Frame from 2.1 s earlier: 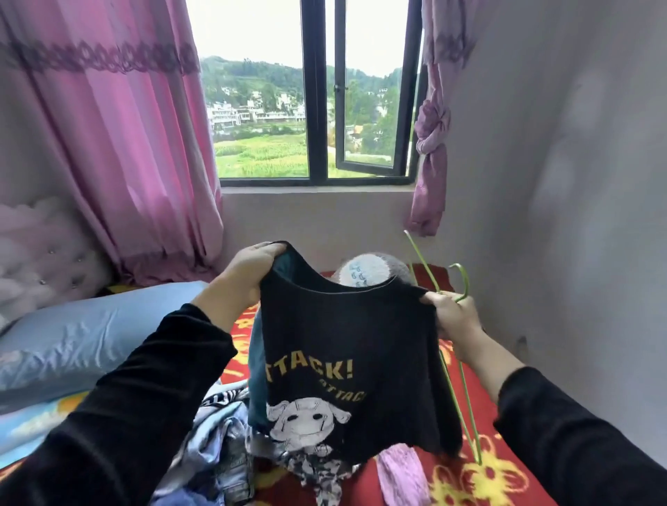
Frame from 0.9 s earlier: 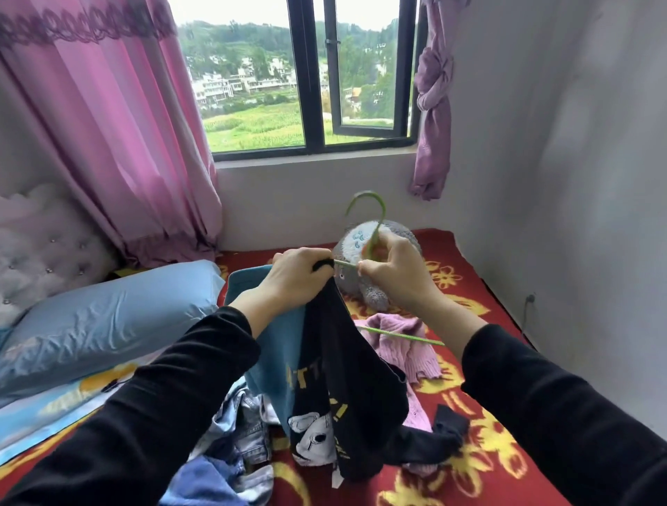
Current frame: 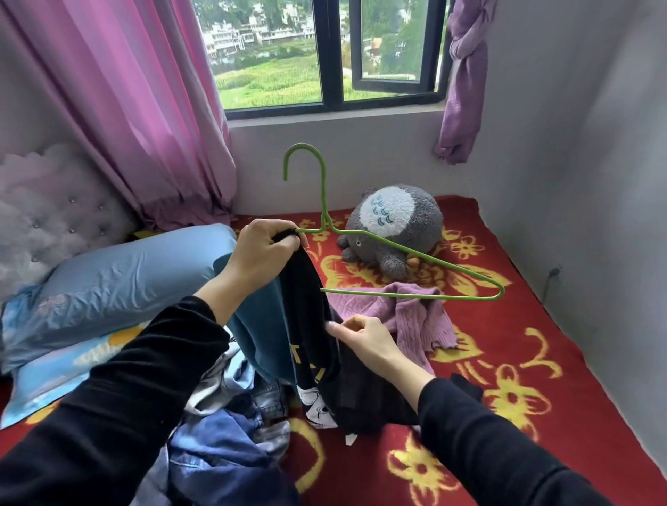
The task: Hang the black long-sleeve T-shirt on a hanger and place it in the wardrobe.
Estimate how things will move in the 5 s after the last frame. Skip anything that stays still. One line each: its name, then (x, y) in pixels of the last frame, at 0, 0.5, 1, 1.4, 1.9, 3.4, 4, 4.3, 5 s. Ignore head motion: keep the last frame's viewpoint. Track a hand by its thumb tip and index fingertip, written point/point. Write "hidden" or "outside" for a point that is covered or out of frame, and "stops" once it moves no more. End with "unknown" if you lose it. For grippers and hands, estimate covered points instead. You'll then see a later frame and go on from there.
black and teal long-sleeve T-shirt: (311, 349) (314, 345) (311, 347) (331, 341) (351, 280) (217, 376) hidden hidden hidden
green wire hanger: (328, 240) (328, 233) (283, 247) (293, 246) (329, 119) outside hidden hidden hidden
left hand: (292, 239)/(307, 250) (294, 237)/(311, 244) (254, 251)/(268, 256) (266, 251)/(274, 255) (283, 131)/(298, 136) outside unknown
right hand: (327, 325)/(340, 337) (323, 328)/(347, 341) (402, 326)/(399, 323) (444, 289)/(439, 286) (400, 115)/(399, 120) outside unknown

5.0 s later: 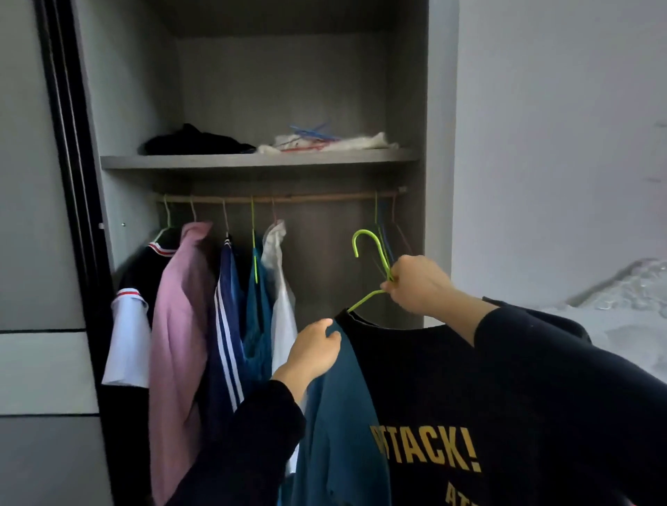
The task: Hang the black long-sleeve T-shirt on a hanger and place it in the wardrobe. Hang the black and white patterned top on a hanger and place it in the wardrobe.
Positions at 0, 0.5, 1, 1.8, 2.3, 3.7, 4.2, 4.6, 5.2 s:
black and teal long-sleeve T-shirt: (422, 438) (370, 344) (328, 291) (323, 290) (311, 293) (311, 293) hidden hidden hidden
green wire hanger: (389, 289) (338, 251) (307, 213) (296, 223) (306, 234) (306, 234) hidden hidden hidden
green wire hanger: (379, 245) (379, 245) (379, 245) (379, 245) (381, 243) (463, 367) outside hidden hidden
left hand: (333, 328)/(330, 315) (311, 249)/(316, 245) (288, 207)/(288, 188) (292, 204)/(290, 194) (314, 206)/(313, 193) (393, 261)/(392, 245) outside unknown
right hand: (382, 282)/(396, 288) (345, 254)/(348, 253) (314, 213)/(321, 212) (304, 213)/(314, 224) (373, 221)/(372, 214) (441, 319)/(437, 323) outside unknown

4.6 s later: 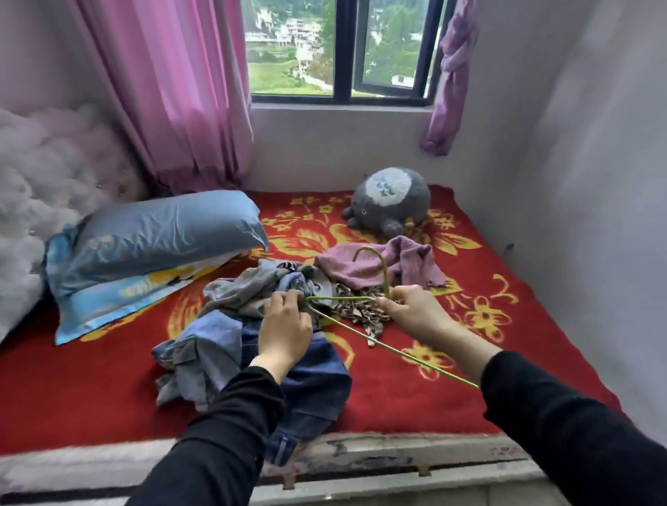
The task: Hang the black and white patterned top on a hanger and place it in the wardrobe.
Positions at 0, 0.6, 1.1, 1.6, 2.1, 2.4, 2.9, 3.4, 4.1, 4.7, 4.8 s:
green wire hanger: (388, 323) (429, 275) (410, 280) (421, 279) (408, 200) (419, 192) (461, 95) (457, 92) (463, 150) (450, 146) (438, 175)
black and white patterned top: (354, 306) (354, 306) (364, 308) (374, 279) (383, 238) (391, 216) (401, 173) (420, 176) (411, 191) (394, 188) (392, 186)
left hand: (298, 311)/(297, 294) (379, 290)/(376, 290) (382, 318)/(371, 299) (373, 266)/(374, 267) (388, 188)/(391, 189) (395, 136)/(399, 132) (373, 95)/(379, 96) (437, 188)/(432, 194) (419, 80)/(421, 101) (407, 63)/(405, 79) (415, 49)/(418, 65)
right hand: (376, 296)/(393, 314) (430, 259)/(441, 273) (419, 273)/(424, 280) (417, 267)/(415, 264) (398, 202)/(408, 197) (403, 181)/(400, 180) (441, 71)/(455, 78) (444, 49)/(443, 57) (447, 131)/(447, 124) (426, 133)/(434, 129) (405, 163)/(405, 163)

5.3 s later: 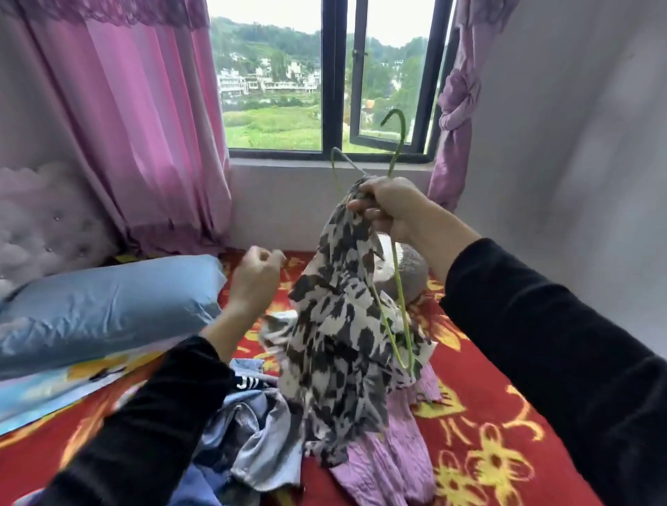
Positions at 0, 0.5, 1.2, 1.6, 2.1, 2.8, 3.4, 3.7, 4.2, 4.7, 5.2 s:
green wire hanger: (386, 250) (428, 244) (446, 324) (418, 275) (404, 315) (374, 313) (370, 302) (365, 302) (351, 269) (306, 253) (291, 247)
black and white patterned top: (344, 329) (367, 302) (378, 345) (330, 361) (302, 370) (308, 365) (324, 372) (321, 372) (319, 355) (321, 360) (309, 349)
left hand: (282, 254)/(282, 265) (344, 271)/(349, 282) (327, 198)/(337, 205) (313, 201)/(305, 220) (290, 226)/(303, 209) (315, 235)/(305, 241) (349, 263)/(333, 275) (313, 260)/(316, 271) (311, 221)/(321, 231) (276, 227)/(275, 240) (241, 232)/(248, 242)
right hand: (365, 190)/(357, 194) (410, 185)/(402, 189) (419, 262)/(420, 288) (436, 240)/(424, 264) (406, 280)/(409, 306) (369, 269)/(375, 290) (376, 245)/(385, 273) (355, 259)/(358, 285) (345, 328)/(365, 333) (377, 312)/(382, 309) (426, 295)/(424, 289)

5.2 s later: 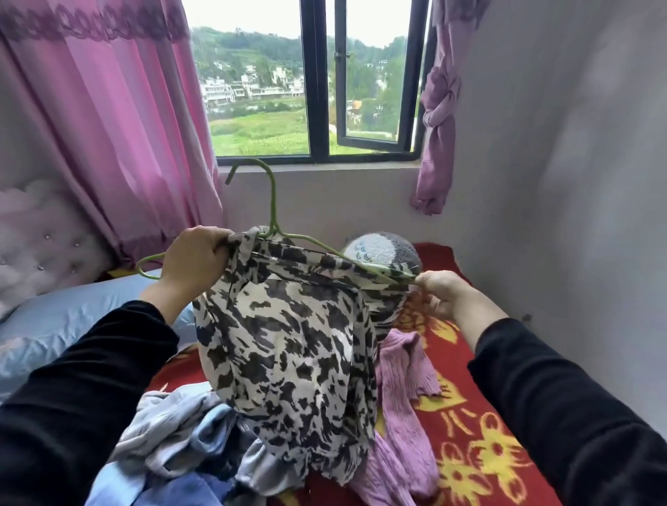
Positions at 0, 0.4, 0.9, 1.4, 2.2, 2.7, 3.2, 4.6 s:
green wire hanger: (279, 250) (291, 216) (275, 174) (285, 175) (293, 162) (160, 172) hidden hidden
black and white patterned top: (302, 349) (316, 335) (317, 321) (301, 318) (309, 307) (235, 372) hidden hidden
left hand: (229, 238)/(236, 248) (248, 223)/(244, 246) (250, 192)/(248, 210) (246, 197)/(252, 195) (205, 181)/(202, 185) outside unknown
right hand: (415, 289)/(412, 283) (357, 217)/(359, 216) (372, 193)/(371, 195) (378, 178)/(378, 168) (300, 151)/(306, 165) (157, 135)/(204, 181) unknown

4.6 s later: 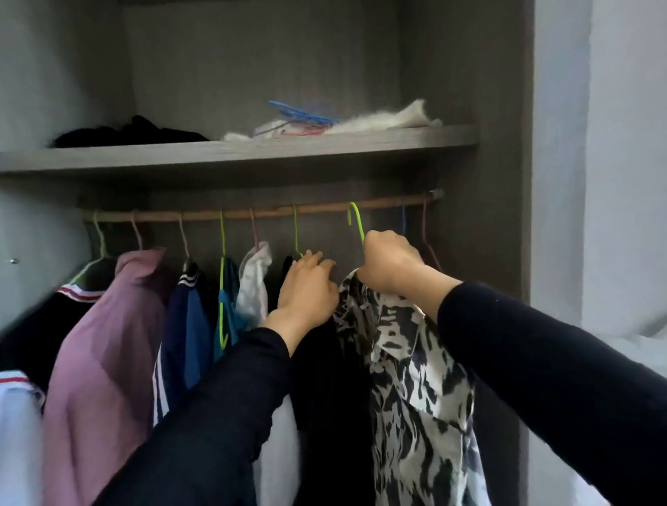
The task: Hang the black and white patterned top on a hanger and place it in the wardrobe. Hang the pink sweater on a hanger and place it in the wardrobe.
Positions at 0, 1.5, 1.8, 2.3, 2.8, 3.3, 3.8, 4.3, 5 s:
green wire hanger: (364, 245) (329, 250) (329, 250) (329, 250) hidden hidden hidden hidden hidden
black and white patterned top: (417, 396) (369, 326) (369, 326) (369, 326) (369, 326) hidden hidden hidden hidden
blue wire hanger: (404, 227) (409, 279) (398, 272) (423, 341) hidden hidden hidden hidden hidden
left hand: (329, 278)/(333, 255) (316, 219)/(317, 202) (316, 216)/(318, 201) (338, 236)/(335, 214) outside unknown
right hand: (361, 266)/(367, 257) (392, 241)/(401, 240) (378, 229)/(383, 231) (394, 267)/(392, 285) unknown

